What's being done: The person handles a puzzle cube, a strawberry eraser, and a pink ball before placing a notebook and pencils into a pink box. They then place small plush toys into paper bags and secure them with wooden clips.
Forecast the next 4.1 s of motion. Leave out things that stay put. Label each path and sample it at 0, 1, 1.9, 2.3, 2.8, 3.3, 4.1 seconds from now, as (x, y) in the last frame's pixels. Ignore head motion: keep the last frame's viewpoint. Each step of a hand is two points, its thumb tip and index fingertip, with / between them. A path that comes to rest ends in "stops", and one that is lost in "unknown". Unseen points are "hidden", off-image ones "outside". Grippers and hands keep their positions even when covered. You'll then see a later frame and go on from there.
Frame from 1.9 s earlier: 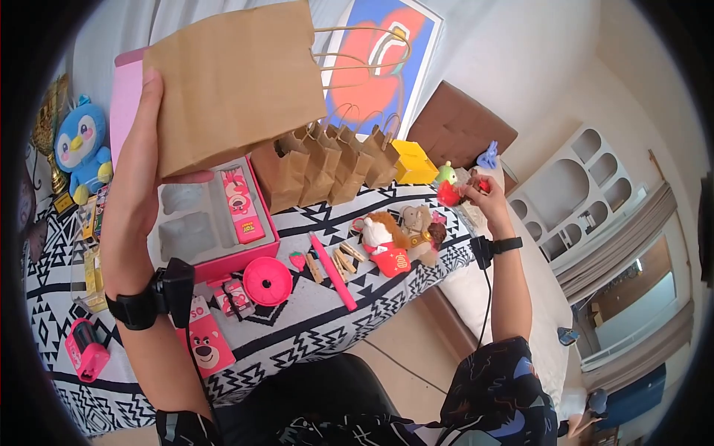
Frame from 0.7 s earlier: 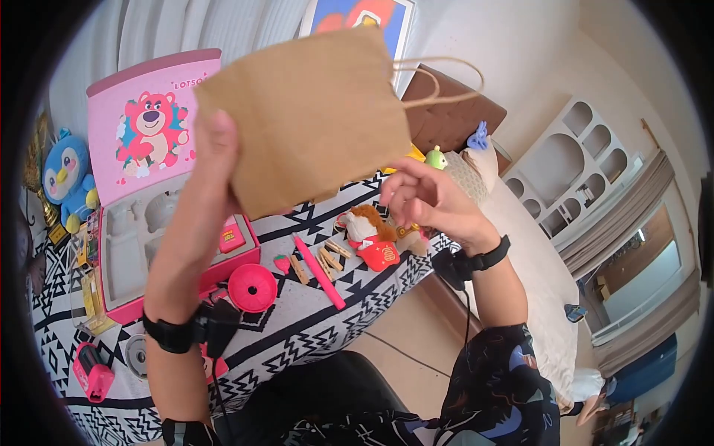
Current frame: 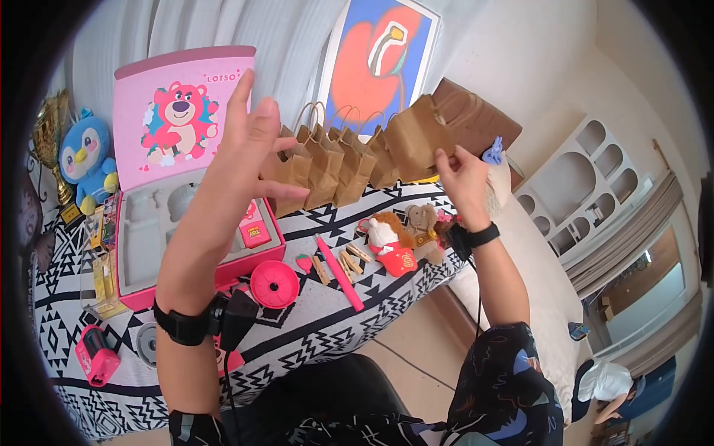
brown paper bag: (419, 138) (371, 166) stops
brown paper bag: (383, 162) (383, 155) (359, 132) (354, 133) (284, 116) (265, 109) (317, 131)
wooden clip: hidden hidden (415, 101) (423, 129) (439, 136) hidden hidden
left hand: (268, 89)/(253, 75) (273, 93)/(256, 80) (349, 143)/(294, 115) (346, 168)/(269, 72) (276, 141)/(210, 72) (191, 85)/(208, 84) (240, 93)/(261, 95)
right hand: (439, 150)/(448, 162) (394, 150)/(397, 152) (441, 141)/(424, 144) (450, 127)/(434, 119) (466, 138)/(451, 132) (328, 222)/(330, 223) (381, 130)/(390, 107)

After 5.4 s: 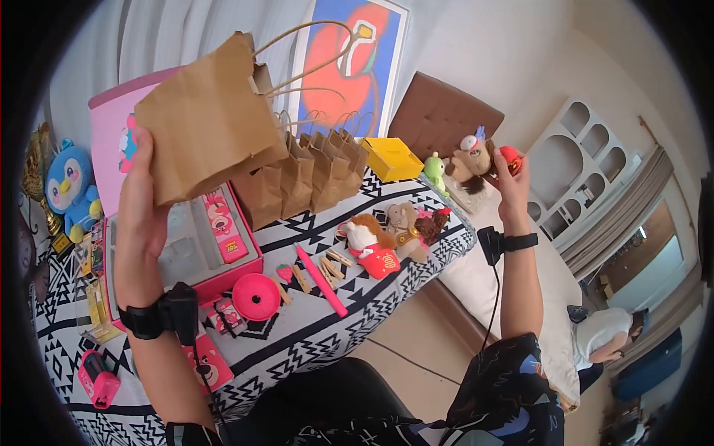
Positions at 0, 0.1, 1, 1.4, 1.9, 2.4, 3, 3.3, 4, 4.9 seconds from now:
brown paper bag: (210, 120) (211, 120) (215, 124) (231, 121) (363, 153) (395, 153) (370, 159) stops
brown plush horse with red ball: (480, 162) (483, 172) (459, 222) (458, 224) hidden hidden hidden hidden (455, 219) (440, 219)
left hand: (141, 126)/(164, 128) (141, 126)/(165, 127) (145, 125)/(166, 126) (161, 124)/(180, 123) (309, 169)/(263, 122) (151, 107)/(145, 82) (151, 119)/(158, 106) (199, 149)/(194, 136) (389, 268)/(368, 214) (393, 322)/(394, 274)
right hand: (499, 151)/(502, 151) (498, 160)/(505, 162) (464, 206)/(472, 205) (490, 190)/(493, 189) (410, 165)/(402, 173) (414, 146)/(421, 149) (376, 172)/(388, 153) (387, 165)/(399, 149) (448, 214)/(455, 202) (466, 230)/(474, 220)

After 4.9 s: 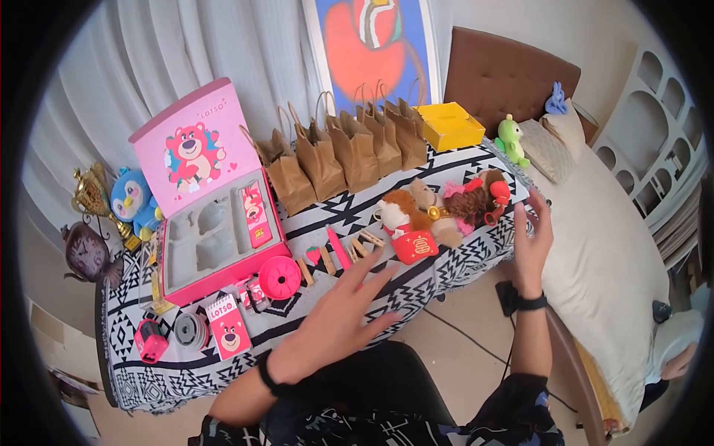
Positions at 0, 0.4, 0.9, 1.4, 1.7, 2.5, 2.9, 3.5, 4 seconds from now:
left hand: (394, 317)/(394, 263) (247, 356)/(245, 339) (218, 354)/(215, 356) (231, 357)/(221, 351) (229, 355)/(219, 349) (229, 356)/(219, 350) (224, 359)/(215, 355) (228, 357)/(219, 354) (250, 394)/(244, 398)
right hand: (515, 206)/(529, 192) (411, 268)/(414, 253) (356, 281)/(358, 264) (347, 285)/(349, 263) (348, 285)/(352, 268) (306, 269)/(297, 250) (224, 359)/(214, 349) (227, 349)/(221, 338) (228, 348)/(223, 339)

